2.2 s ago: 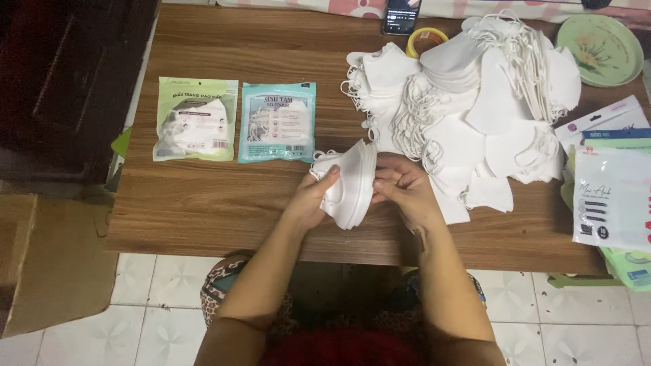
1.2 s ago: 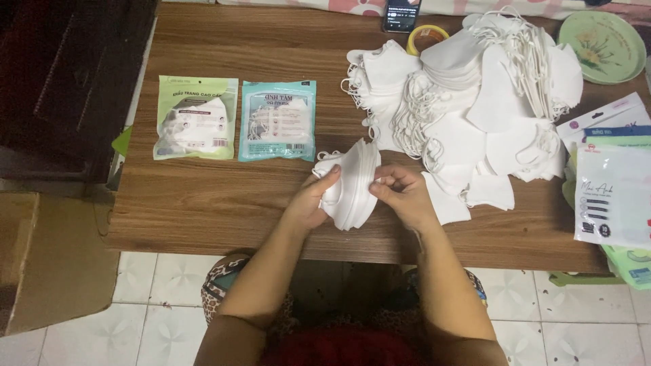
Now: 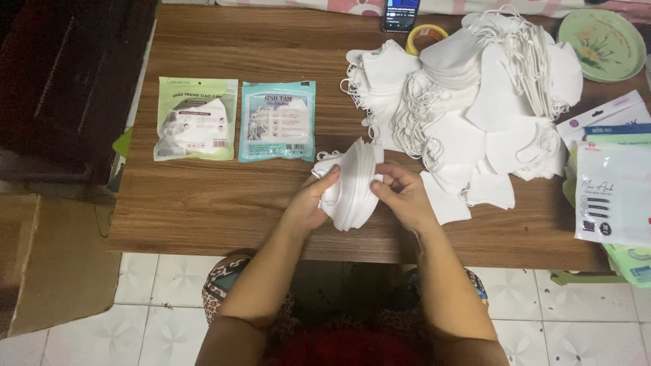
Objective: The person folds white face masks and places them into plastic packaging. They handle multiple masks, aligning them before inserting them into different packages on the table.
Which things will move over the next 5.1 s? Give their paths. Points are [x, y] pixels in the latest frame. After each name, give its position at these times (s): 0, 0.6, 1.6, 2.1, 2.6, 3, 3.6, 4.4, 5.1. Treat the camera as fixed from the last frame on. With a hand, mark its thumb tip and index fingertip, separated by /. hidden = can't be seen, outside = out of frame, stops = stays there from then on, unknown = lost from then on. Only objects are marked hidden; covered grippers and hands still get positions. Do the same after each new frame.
left hand: [336, 169]/[348, 166] [337, 169]/[348, 166] [338, 169]/[348, 167] [338, 170]/[349, 169] [339, 168]/[350, 168] [338, 170]/[349, 168] [338, 170]/[348, 168] [348, 188]/[345, 175] [342, 195]/[340, 170]
right hand: [373, 185]/[373, 171] [374, 185]/[374, 164] [372, 184]/[373, 162] [376, 180]/[373, 163] [373, 187]/[375, 159] [374, 184]/[376, 156] [371, 185]/[376, 155] [356, 208]/[376, 156] [371, 199]/[370, 178]

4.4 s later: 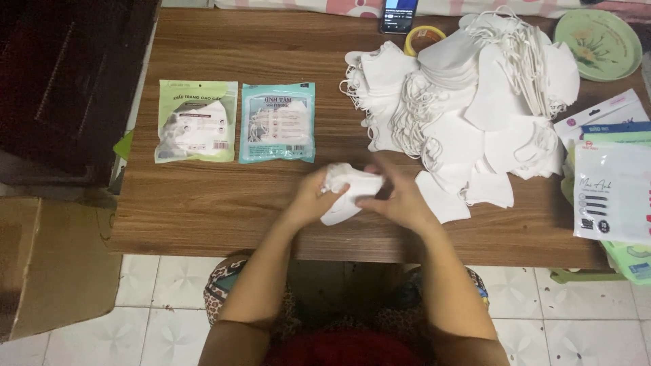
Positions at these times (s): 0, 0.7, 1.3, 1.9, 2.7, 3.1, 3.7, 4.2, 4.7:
stack of white face masks: [349, 191] [355, 185] [359, 185] [359, 183] [362, 188] [365, 187] [354, 190] [354, 190] [346, 181]
left hand: [348, 188]/[344, 175] [341, 195]/[339, 171] [346, 189]/[340, 174] [350, 192]/[343, 172] [354, 197]/[345, 194] [357, 200]/[353, 191] [352, 193]/[349, 181] [352, 190]/[349, 179] [335, 183]/[333, 166]
right hand: [355, 207]/[374, 156] [370, 199]/[369, 178] [368, 194]/[372, 172] [366, 190]/[375, 169] [368, 189]/[373, 178] [371, 195]/[374, 183] [368, 211]/[370, 188] [368, 212]/[371, 184] [390, 200]/[401, 179]

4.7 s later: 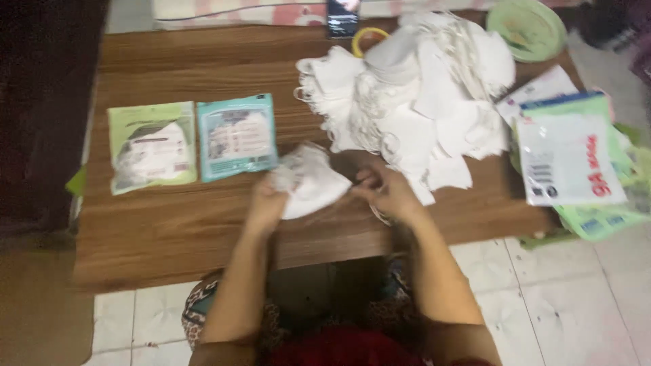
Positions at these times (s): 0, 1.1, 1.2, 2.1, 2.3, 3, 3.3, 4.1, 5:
stack of white face masks: [308, 183] [182, 162] [175, 165] [258, 163] [311, 192] [350, 165] [354, 163] [358, 165] [333, 184]
white 9A MASK plastic bag: [568, 160] [489, 123] [408, 116] [288, 198] [287, 196] [295, 195] [285, 198] [270, 206] [270, 210]
left hand: [297, 187]/[293, 171] [165, 170]/[181, 149] [153, 166]/[169, 151] [237, 163]/[237, 157] [307, 189]/[302, 178] [308, 236]/[306, 205] [314, 222]/[312, 213] [316, 209]/[315, 206] [306, 204]/[304, 202]
right hand: [351, 194]/[358, 173] [510, 147]/[508, 134] [425, 188]/[424, 157] [313, 180]/[316, 163] [324, 196]/[322, 187] [347, 168]/[352, 156] [354, 164]/[360, 149] [358, 162]/[366, 147] [336, 187]/[341, 169]

